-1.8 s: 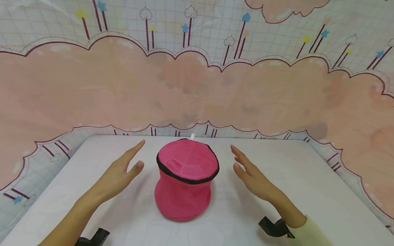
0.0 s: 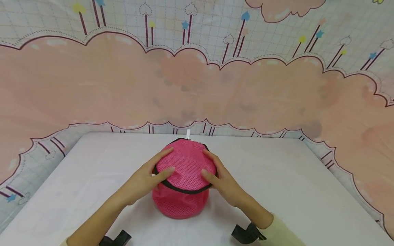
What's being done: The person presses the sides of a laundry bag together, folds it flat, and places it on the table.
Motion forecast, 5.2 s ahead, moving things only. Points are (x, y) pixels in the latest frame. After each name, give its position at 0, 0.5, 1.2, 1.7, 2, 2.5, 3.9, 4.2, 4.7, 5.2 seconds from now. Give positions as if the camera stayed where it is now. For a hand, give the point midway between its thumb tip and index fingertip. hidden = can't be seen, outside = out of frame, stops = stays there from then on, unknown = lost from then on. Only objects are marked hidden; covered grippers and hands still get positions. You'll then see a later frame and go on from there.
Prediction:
left hand: (170, 159) (172, 162) (173, 166) (174, 170) (174, 173) (174, 174) (165, 167) (170, 167) (177, 181) (178, 183)
right hand: (198, 161) (198, 160) (195, 163) (195, 165) (195, 166) (194, 167) (199, 164) (199, 163) (188, 175) (187, 178)

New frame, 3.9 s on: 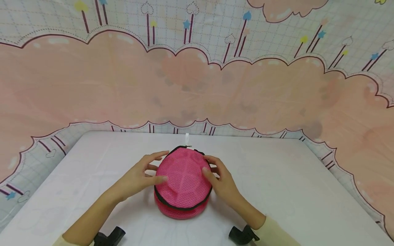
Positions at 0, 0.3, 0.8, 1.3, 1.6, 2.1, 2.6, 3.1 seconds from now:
left hand: (165, 166) (170, 165) (177, 180) (177, 182) (177, 184) stops
right hand: (199, 163) (199, 162) (188, 174) (186, 177) (187, 179) (186, 181) unknown

